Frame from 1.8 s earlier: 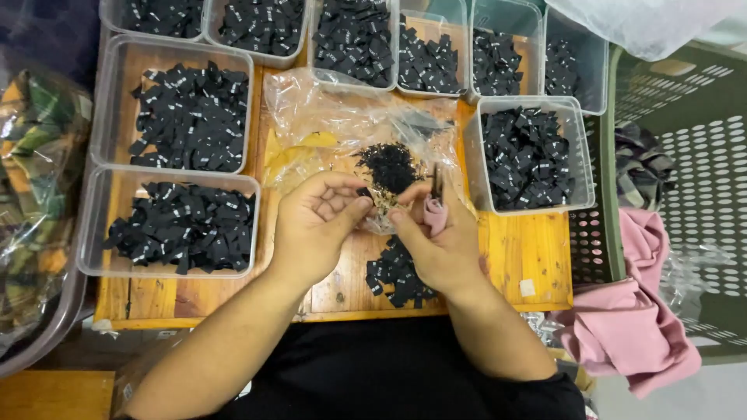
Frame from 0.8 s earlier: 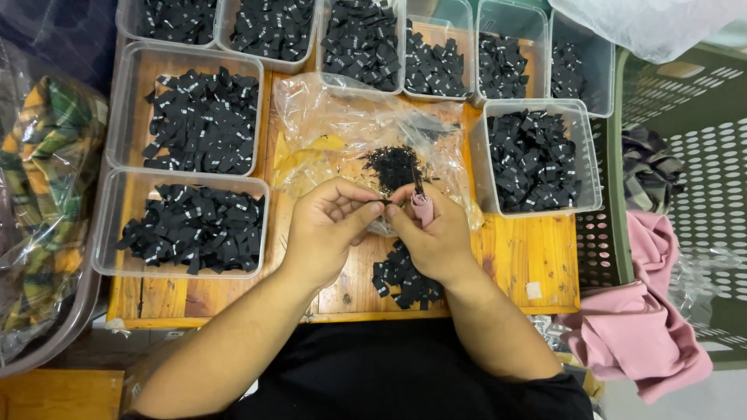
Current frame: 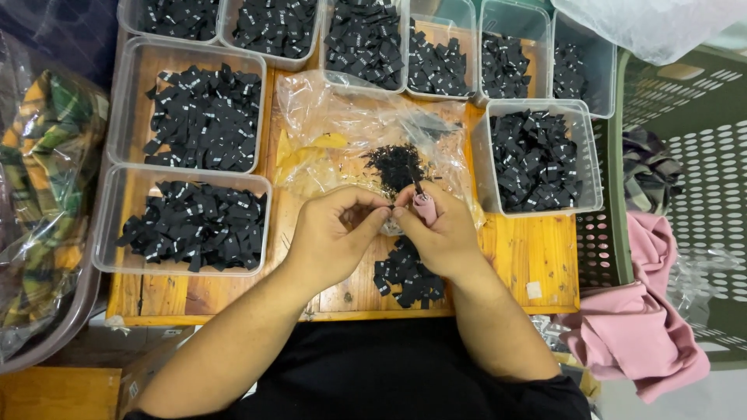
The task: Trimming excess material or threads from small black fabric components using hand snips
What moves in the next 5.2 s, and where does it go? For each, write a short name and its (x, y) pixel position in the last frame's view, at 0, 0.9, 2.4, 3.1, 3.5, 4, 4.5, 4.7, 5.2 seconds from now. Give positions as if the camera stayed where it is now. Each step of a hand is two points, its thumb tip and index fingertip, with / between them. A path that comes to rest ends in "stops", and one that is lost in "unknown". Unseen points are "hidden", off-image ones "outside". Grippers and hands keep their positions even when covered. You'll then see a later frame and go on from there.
thread snips with pink-wrapped handle: (423, 202) (390, 207) (383, 207) (383, 204) (396, 201) (386, 204) (384, 205) (384, 204) (418, 198)
small black fabric label: (391, 207) (369, 188) (370, 190) (368, 188) (373, 190) (371, 188) stops
left hand: (387, 210)/(389, 204) (363, 190)/(367, 183) (366, 193)/(369, 190) (366, 190)/(369, 189) (368, 189)/(373, 188) (366, 189)/(370, 185) (366, 192)/(370, 189) (365, 192)/(370, 189) (344, 188)/(367, 182)
right hand: (395, 206)/(395, 201) (399, 210)/(384, 227) (390, 213)/(380, 227) (389, 211)/(382, 229) (408, 202)/(393, 227) (395, 208)/(386, 226) (391, 210)/(384, 225) (393, 209)/(386, 227) (428, 195)/(409, 223)

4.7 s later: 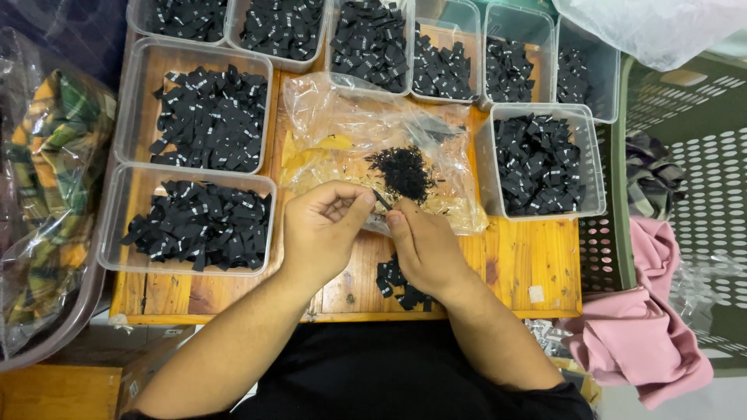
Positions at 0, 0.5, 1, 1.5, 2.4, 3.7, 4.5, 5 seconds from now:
thread snips with pink-wrapped handle: (388, 207) (421, 201) (431, 199) (431, 198) (438, 204) (430, 203) (446, 202) (447, 201)
small black fabric label: (373, 191) (370, 192) (370, 196) (216, 149) hidden hidden hidden hidden
left hand: (369, 194)/(374, 191) (349, 189)/(371, 184) (365, 199)/(372, 187) (218, 158)/(218, 125) (352, 234)/(361, 227) (389, 265)/(390, 260) (407, 211)/(409, 206) (390, 214)/(403, 202)
right hand: (396, 211)/(389, 229) (431, 198)/(412, 226) (444, 196)/(419, 219) (445, 200)/(419, 219) (452, 210)/(428, 223) (443, 203)/(414, 218) (423, 205)/(417, 199) (419, 202)/(416, 197)

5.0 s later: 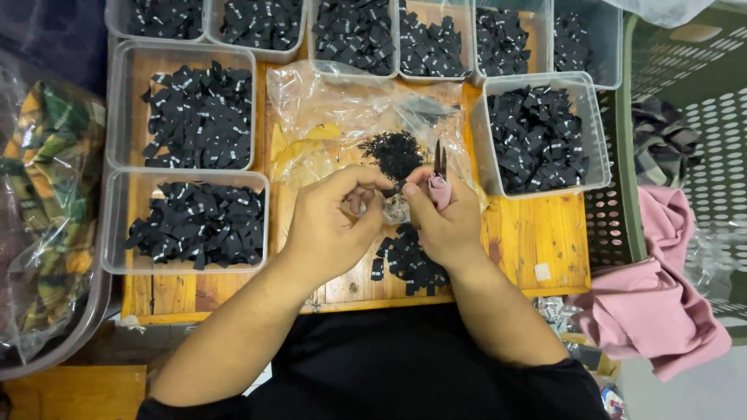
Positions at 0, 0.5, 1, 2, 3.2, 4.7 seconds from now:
thread snips with pink-wrapped handle: (439, 182) (429, 182) (396, 192) (392, 194) (392, 189) (432, 180)
small black fabric label: (394, 188) (392, 178) (377, 176) (378, 179) (377, 176) (390, 187)
left hand: (379, 199)/(391, 186) (383, 182)/(387, 169) (370, 176)/(374, 166) (372, 180)/(376, 173) (369, 175)/(372, 169) (387, 193)/(390, 178)
right hand: (410, 184)/(408, 180) (410, 185)/(402, 184) (408, 193)/(388, 212) (403, 198)/(385, 214) (406, 190)/(391, 214) (405, 183)/(402, 180)

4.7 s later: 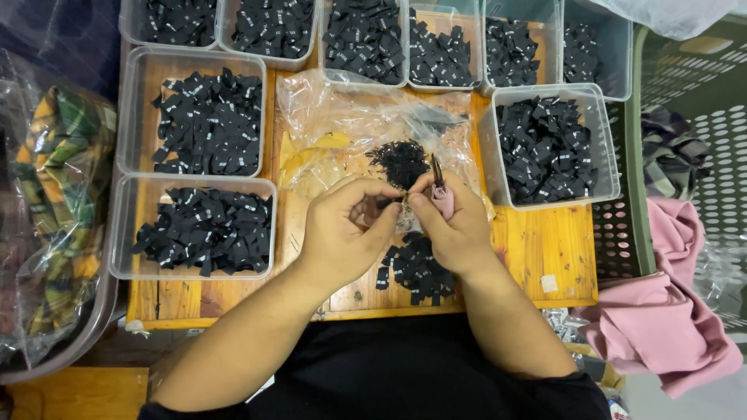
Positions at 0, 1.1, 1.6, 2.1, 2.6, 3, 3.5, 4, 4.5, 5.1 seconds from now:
thread snips with pink-wrapped handle: (441, 191) (429, 200) (441, 201) (445, 197) (401, 202) (399, 205) (398, 206) (398, 206) (397, 206) (423, 201)
small black fabric label: (399, 198) (396, 206) (403, 218) (402, 199) (384, 186) (386, 190) stops
left hand: (396, 204)/(399, 190) (391, 205)/(394, 174) (401, 222)/(397, 172) (398, 204)/(402, 191) (376, 188)/(382, 184) (378, 191)/(382, 185) (380, 193)/(386, 188) (379, 193)/(386, 191) (379, 193)/(383, 188) (371, 190)/(383, 188)
right hand: (414, 194)/(411, 191) (399, 209)/(400, 202) (410, 210)/(409, 205) (417, 199)/(410, 195) (407, 206)/(392, 218) (405, 209)/(393, 216) (405, 211)/(394, 221) (405, 212)/(395, 226) (406, 212)/(395, 226) (436, 199)/(417, 224)

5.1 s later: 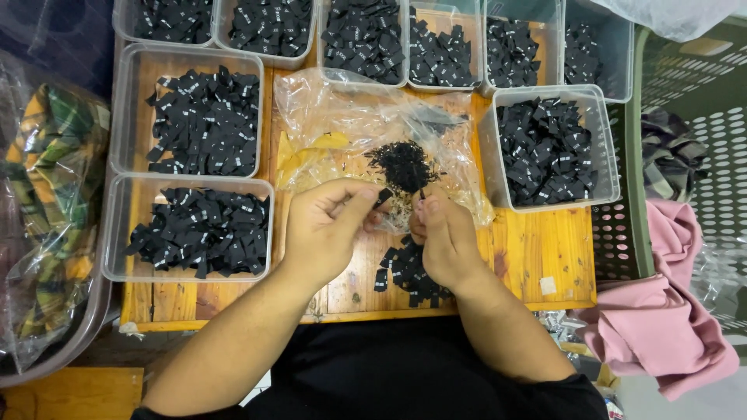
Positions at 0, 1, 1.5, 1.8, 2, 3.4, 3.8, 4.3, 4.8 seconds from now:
thread snips with pink-wrapped handle: (423, 202) (437, 200) (448, 195) (486, 72) (483, 37) (457, 228) (460, 246) (453, 246) (460, 224)
small black fabric label: (383, 196) (401, 205) (408, 197) hidden hidden hidden hidden hidden hidden
small black fabric label: hidden hidden hidden hidden hidden (408, 246) (420, 242) (412, 222) (415, 220)
left hand: (370, 190)/(382, 189) (389, 216)/(394, 193) (401, 225)/(402, 194) (394, 257)/(401, 251) (384, 267)/(388, 251) (401, 256)/(409, 241) (403, 249)/(411, 231) (399, 220)/(412, 212) (413, 238)/(413, 218)
right hand: (436, 200)/(415, 225) (432, 207)/(417, 212) (412, 199)/(415, 193) (461, 93)/(472, 90) (482, 49)/(479, 54) (429, 229)/(423, 206) (426, 249)/(427, 233) (409, 223)/(412, 216) (428, 229)/(421, 219)

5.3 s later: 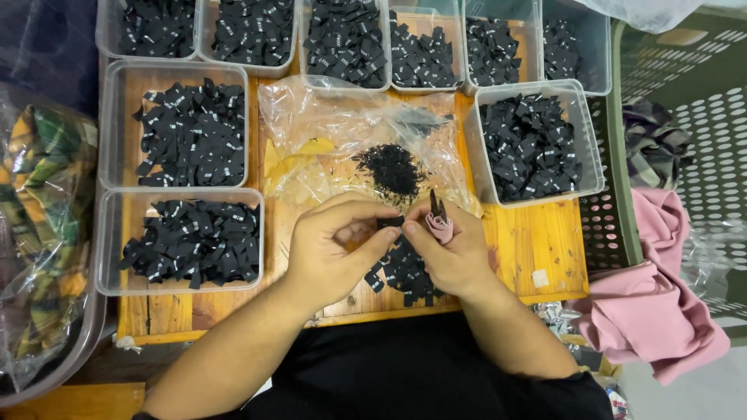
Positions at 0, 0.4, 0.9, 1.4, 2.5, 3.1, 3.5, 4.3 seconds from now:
thread snips with pink-wrapped handle: (438, 222) (429, 222) (397, 221) (393, 226) (394, 226) (397, 215) (397, 209) (423, 210)
small black fabric label: (391, 222) (391, 214) (375, 206) (378, 214) (379, 212) (384, 208) (384, 202) (382, 199)
left hand: (397, 229)/(398, 210) (383, 219)/(388, 204) (368, 210)/(375, 205) (374, 216)/(379, 215) (374, 215)/(380, 215) (378, 211)/(382, 212) (377, 208)/(383, 210) (379, 201)/(380, 188)
right hand: (407, 218)/(404, 218) (396, 217)/(396, 214) (407, 226)/(394, 234) (400, 230)/(394, 235) (398, 228)/(396, 239) (404, 216)/(403, 239) (405, 211)/(411, 243) (423, 212)/(409, 230)

